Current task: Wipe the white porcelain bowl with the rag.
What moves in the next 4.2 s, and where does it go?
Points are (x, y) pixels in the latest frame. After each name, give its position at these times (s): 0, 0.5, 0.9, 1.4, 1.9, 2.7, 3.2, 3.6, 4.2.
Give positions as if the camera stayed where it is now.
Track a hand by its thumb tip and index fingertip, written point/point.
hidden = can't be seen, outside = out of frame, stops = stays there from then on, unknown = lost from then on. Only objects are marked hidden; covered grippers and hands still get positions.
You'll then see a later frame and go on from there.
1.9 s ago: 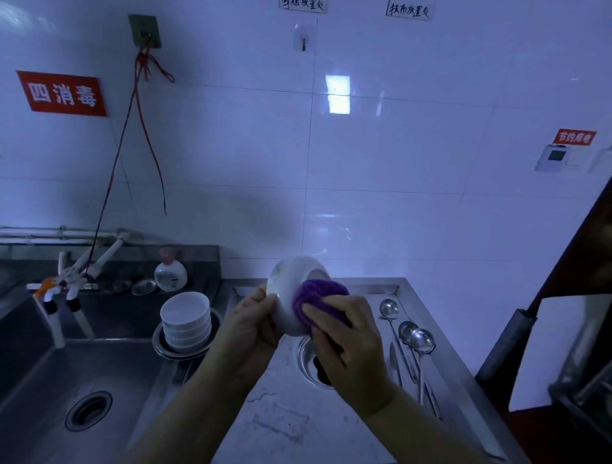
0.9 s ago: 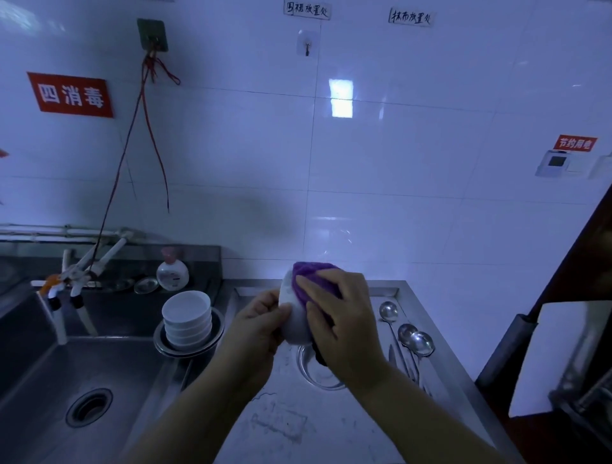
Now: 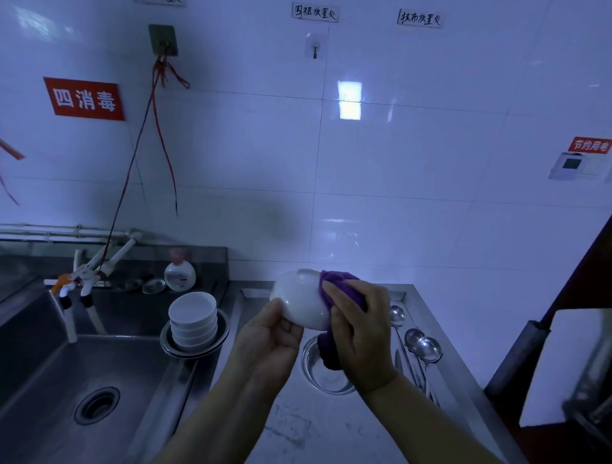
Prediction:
white porcelain bowl: (303, 298) (310, 297) (319, 308) (313, 316) (310, 287) (267, 309) (211, 298) (190, 276) (195, 292)
purple rag: (339, 301) (346, 297) (351, 317) (330, 277) (337, 309) (293, 329) (267, 350) stops
left hand: (282, 299)/(296, 292) (292, 303)/(313, 296) (291, 304)/(307, 296) (301, 303)/(314, 302) (282, 284)/(298, 277) (248, 311)/(256, 300) (188, 300)/(199, 295) (192, 281)/(185, 297) (187, 322)/(193, 316)
right hand: (340, 296)/(332, 277) (326, 315)/(327, 299) (360, 287)/(347, 269) (329, 282)/(319, 270) (352, 277)/(343, 256) (292, 302)/(291, 292) (255, 332)/(252, 322) (263, 343)/(257, 328) (261, 337)/(254, 332)

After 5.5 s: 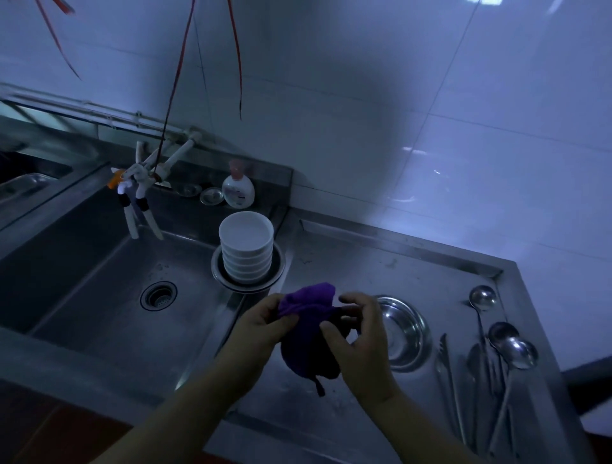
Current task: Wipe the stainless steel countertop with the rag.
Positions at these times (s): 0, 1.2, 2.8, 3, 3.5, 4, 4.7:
purple rag: (311, 330) (304, 377) (282, 410) (284, 378) (302, 305) (307, 376) (311, 253)
left hand: (296, 318)/(306, 304) (297, 357)/(311, 337) (226, 404)/(233, 401) (224, 398)/(236, 395) (226, 385)/(237, 381) (253, 393)/(263, 365) (295, 321)/(294, 287)
right hand: (319, 323)/(336, 298) (323, 372)/(316, 342) (256, 431)/(240, 402) (259, 392)/(249, 364) (278, 306)/(281, 285) (283, 396)/(276, 364) (291, 258)/(292, 238)

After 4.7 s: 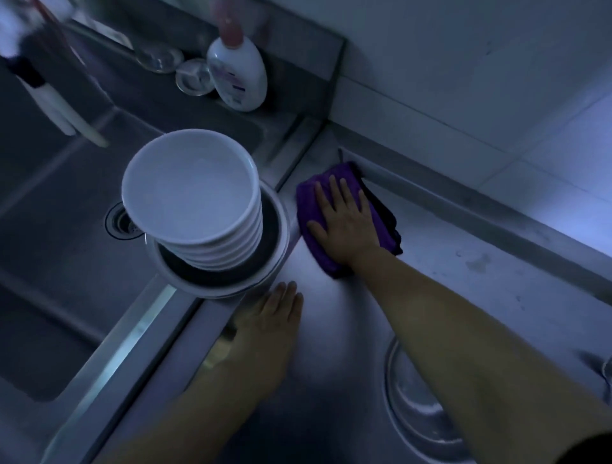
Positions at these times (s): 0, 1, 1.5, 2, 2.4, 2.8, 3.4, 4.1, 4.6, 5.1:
purple rag: (346, 218) (507, 288) (396, 282) (334, 435) (381, 297) (359, 324) outside outside outside outside
left hand: (290, 340)/(300, 281) (294, 365)/(308, 285) (293, 376)/(302, 287) (243, 393)/(264, 343) (266, 414)/(273, 336) (263, 421)/(271, 337) outside/(264, 421) outside outside (413, 443)/(432, 398)
right hand: (311, 220)/(320, 183) (474, 267)/(505, 250) (358, 274)/(375, 241) (285, 455)/(290, 396) (346, 302)/(356, 264) (321, 328)/(337, 287) outside/(415, 454) outside/(170, 455) outside (435, 456)/(436, 428)

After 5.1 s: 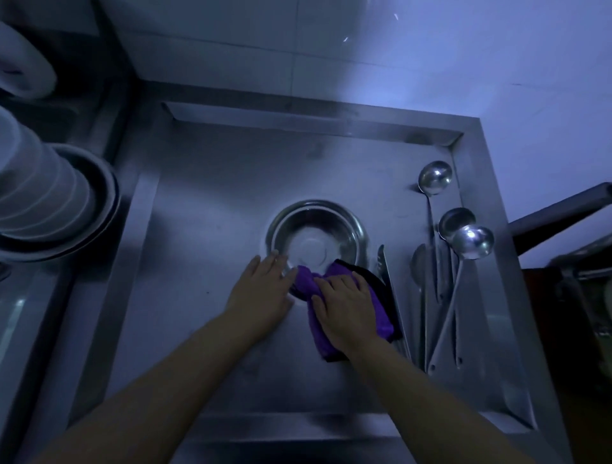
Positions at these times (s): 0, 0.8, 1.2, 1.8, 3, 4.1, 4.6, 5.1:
purple rag: (346, 308) (316, 261) (353, 275) (319, 255) (262, 147) (343, 171) (379, 183) (316, 241)
left hand: (293, 290)/(298, 255) (294, 287)/(295, 260) (295, 290)/(293, 260) (292, 290)/(293, 260) (238, 221)/(239, 175) (283, 211)/(281, 174) (280, 210)/(281, 174) (251, 230)/(253, 210)
right hand: (315, 293)/(317, 278) (300, 243)/(301, 245) (326, 255)/(326, 252) (310, 230)/(308, 224) (232, 145)/(228, 117) (314, 172)/(319, 140) (350, 171)/(368, 148) (304, 256)/(297, 226)

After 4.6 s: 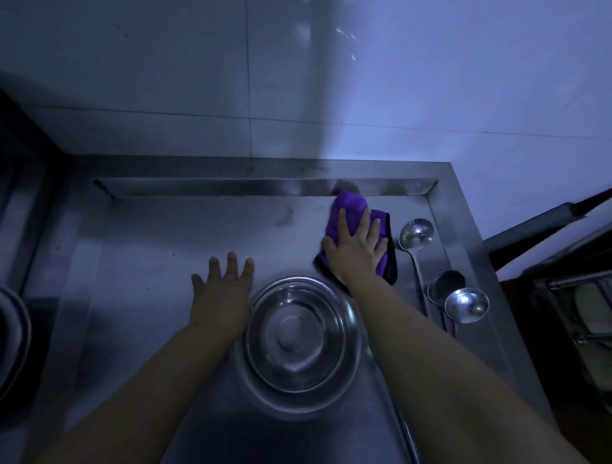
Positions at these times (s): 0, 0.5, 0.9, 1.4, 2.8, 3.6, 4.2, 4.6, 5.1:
purple rag: (358, 237) (297, 326) (321, 452) outside outside stops
steel tongs: (404, 372) (404, 372) (404, 372) (404, 372) (412, 352) (422, 353) (415, 352) (407, 349) (360, 370)
bunch of steel ladles: (444, 287) (444, 287) (444, 287) (444, 287) (429, 290) (409, 270) (407, 266) (416, 272) (391, 309)
left hand: (251, 298)/(248, 254) (216, 342)/(217, 311) (223, 420)/(232, 374) (291, 459)/(298, 410) (416, 349)/(394, 371) (401, 351)/(388, 364) (422, 352)/(392, 358) (415, 349)/(395, 354) (360, 377)/(357, 406)
right hand: (327, 237)/(343, 209) (284, 363)/(272, 324) outside/(283, 434) outside (482, 350)/(478, 333) (439, 302)/(440, 290) (430, 292)/(446, 285) (439, 299)/(449, 302) (419, 349)/(435, 357)

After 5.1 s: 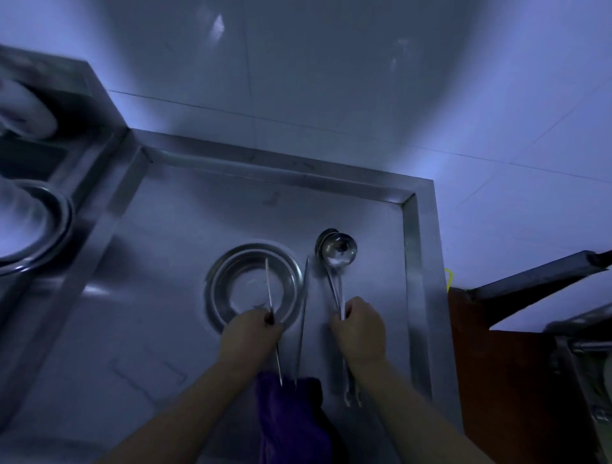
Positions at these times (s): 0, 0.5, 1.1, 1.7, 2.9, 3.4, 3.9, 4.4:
white porcelain bowl: hidden outside outside outside (58, 145) (123, 141) (124, 132) (113, 131)
steel tongs: (288, 323) (134, 365) (81, 361) (86, 345) stops
bunch of steel ladles: (339, 292) (200, 338) (140, 339) (145, 306) stops
steel basins with stacked white bowls: (24, 225) (24, 225) (24, 225) (24, 225) (98, 191) (143, 180) (139, 170) (121, 167)
left hand: (277, 319)/(265, 336) (101, 362)/(96, 373) (32, 358)/(32, 365) outside (58, 192)/(48, 201) (113, 181)/(110, 190) (113, 173)/(113, 181) (159, 236)/(156, 216)
right hand: (339, 317)/(347, 323) (192, 367)/(196, 373) (95, 364)/(103, 377) (36, 263)/(35, 262) (140, 185)/(140, 192) (186, 179)/(187, 186) (179, 174)/(191, 179) (242, 324)/(243, 308)

